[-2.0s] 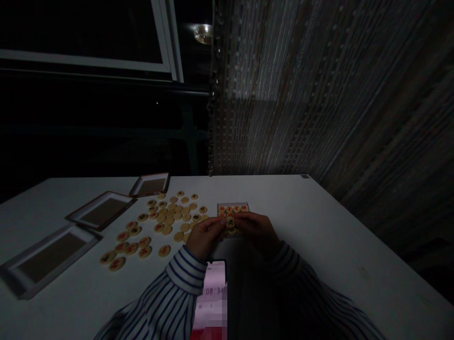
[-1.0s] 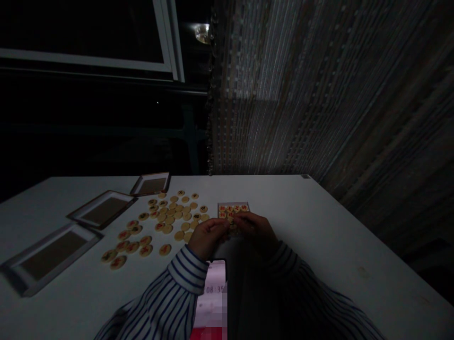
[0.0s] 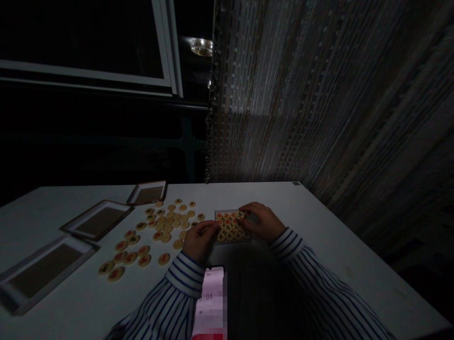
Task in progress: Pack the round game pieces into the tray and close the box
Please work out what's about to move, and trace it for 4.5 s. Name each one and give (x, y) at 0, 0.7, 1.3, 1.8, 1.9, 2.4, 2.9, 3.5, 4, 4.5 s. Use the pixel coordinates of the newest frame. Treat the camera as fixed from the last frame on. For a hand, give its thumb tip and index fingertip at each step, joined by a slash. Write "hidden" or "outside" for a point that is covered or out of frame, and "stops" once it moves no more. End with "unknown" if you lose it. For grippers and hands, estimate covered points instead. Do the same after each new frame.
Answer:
round wooden game piece: (241, 215) (245, 219) (245, 222) (245, 223) (245, 223) (245, 223) (244, 223) (245, 225) hidden hidden
right hand: (242, 220)/(239, 211) (246, 226)/(244, 222) (246, 227)/(242, 223) (247, 226)/(243, 224) (247, 227)/(243, 224) (247, 227)/(243, 225) (247, 227)/(243, 223) (251, 212)/(248, 213) (243, 217)/(242, 219) (239, 223)/(239, 226)

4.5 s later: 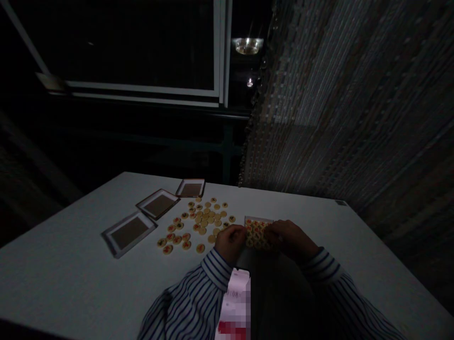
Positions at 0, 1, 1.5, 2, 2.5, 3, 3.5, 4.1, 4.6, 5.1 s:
round wooden game piece: (162, 243) hidden hidden (160, 243) (162, 242) (163, 237) (185, 231) (221, 233) (243, 228) (249, 233)
left hand: (245, 230)/(247, 233) (170, 240)/(173, 238) (157, 243)/(156, 236) (160, 246)/(163, 237) (161, 244)/(164, 236) (162, 242)/(164, 233) (184, 237)/(186, 226) (220, 237)/(224, 227) (241, 232)/(245, 222) (247, 237)/(250, 226)
right hand: (269, 235)/(269, 238) (210, 231)/(204, 226) (190, 236)/(186, 230) (189, 241)/(185, 235) (192, 241)/(187, 234) (197, 236)/(191, 229) (217, 231)/(212, 222) (242, 234)/(236, 224) (255, 231)/(250, 228) (253, 235)/(250, 228)

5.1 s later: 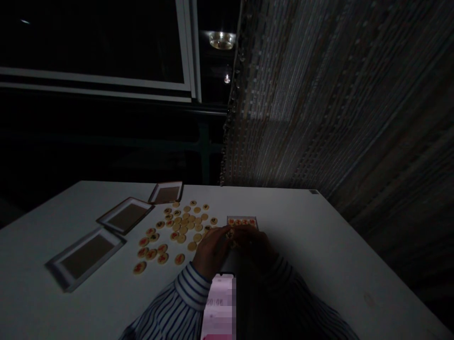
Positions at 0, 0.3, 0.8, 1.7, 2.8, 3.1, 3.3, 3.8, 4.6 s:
left hand: (229, 240)/(231, 228) (230, 241)/(231, 229) (227, 236)/(229, 232) stops
right hand: (235, 237)/(232, 230) (234, 236)/(232, 233) (236, 236)/(231, 233) (234, 238)/(230, 234) (234, 238)/(230, 234) (234, 239)/(230, 234) (234, 237)/(231, 234) (233, 239)/(228, 239) (234, 239)/(230, 234)

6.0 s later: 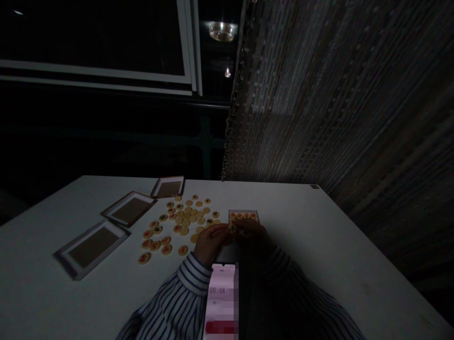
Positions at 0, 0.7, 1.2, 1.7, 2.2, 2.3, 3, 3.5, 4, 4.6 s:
round wooden game piece: (233, 228) (246, 221) (258, 217) stops
right hand: (232, 235)/(230, 224) (245, 228)/(242, 218) (260, 222)/(256, 213) (259, 221)/(256, 215) (258, 222)/(254, 216) stops

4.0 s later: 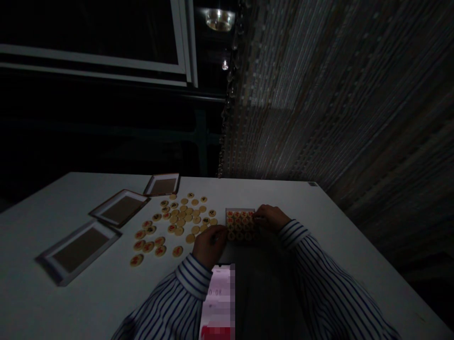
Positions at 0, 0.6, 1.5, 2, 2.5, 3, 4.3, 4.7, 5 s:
left hand: (225, 233)/(228, 230) (225, 233)/(228, 230) (224, 233)/(227, 231) (224, 238)/(228, 234) (228, 242)/(232, 236) (228, 242)/(232, 235) (210, 209)/(211, 205) (211, 205)/(214, 201) (209, 210)/(215, 205)

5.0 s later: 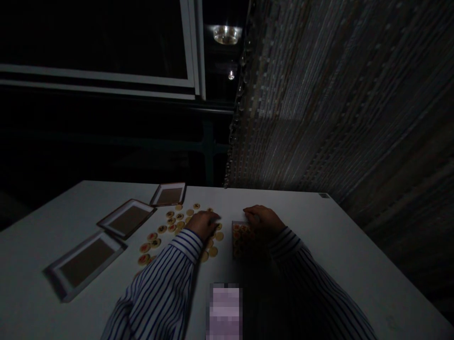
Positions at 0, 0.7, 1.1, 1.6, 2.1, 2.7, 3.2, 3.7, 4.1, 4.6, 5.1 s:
round wooden game piece: hidden (219, 225) (219, 225) (223, 217) (232, 215) (239, 220) (240, 217) (242, 218) (242, 219) (244, 219) (248, 220)
left hand: (215, 223)/(221, 217) (218, 227)/(223, 222) (218, 226)/(222, 221) (222, 219)/(225, 213) (232, 219)/(234, 210) (240, 225)/(244, 215) (240, 220)/(242, 213) (241, 219)/(243, 217) (241, 218)/(243, 217) stops
right hand: (247, 215)/(242, 212) (245, 219)/(240, 214) (246, 219)/(241, 214) (246, 219)/(241, 214) (246, 217)/(241, 215) (244, 220)/(242, 217) (246, 219)/(243, 217) (247, 220)/(243, 217) (247, 222)/(242, 217) (244, 227)/(240, 217) (251, 229)/(246, 218)

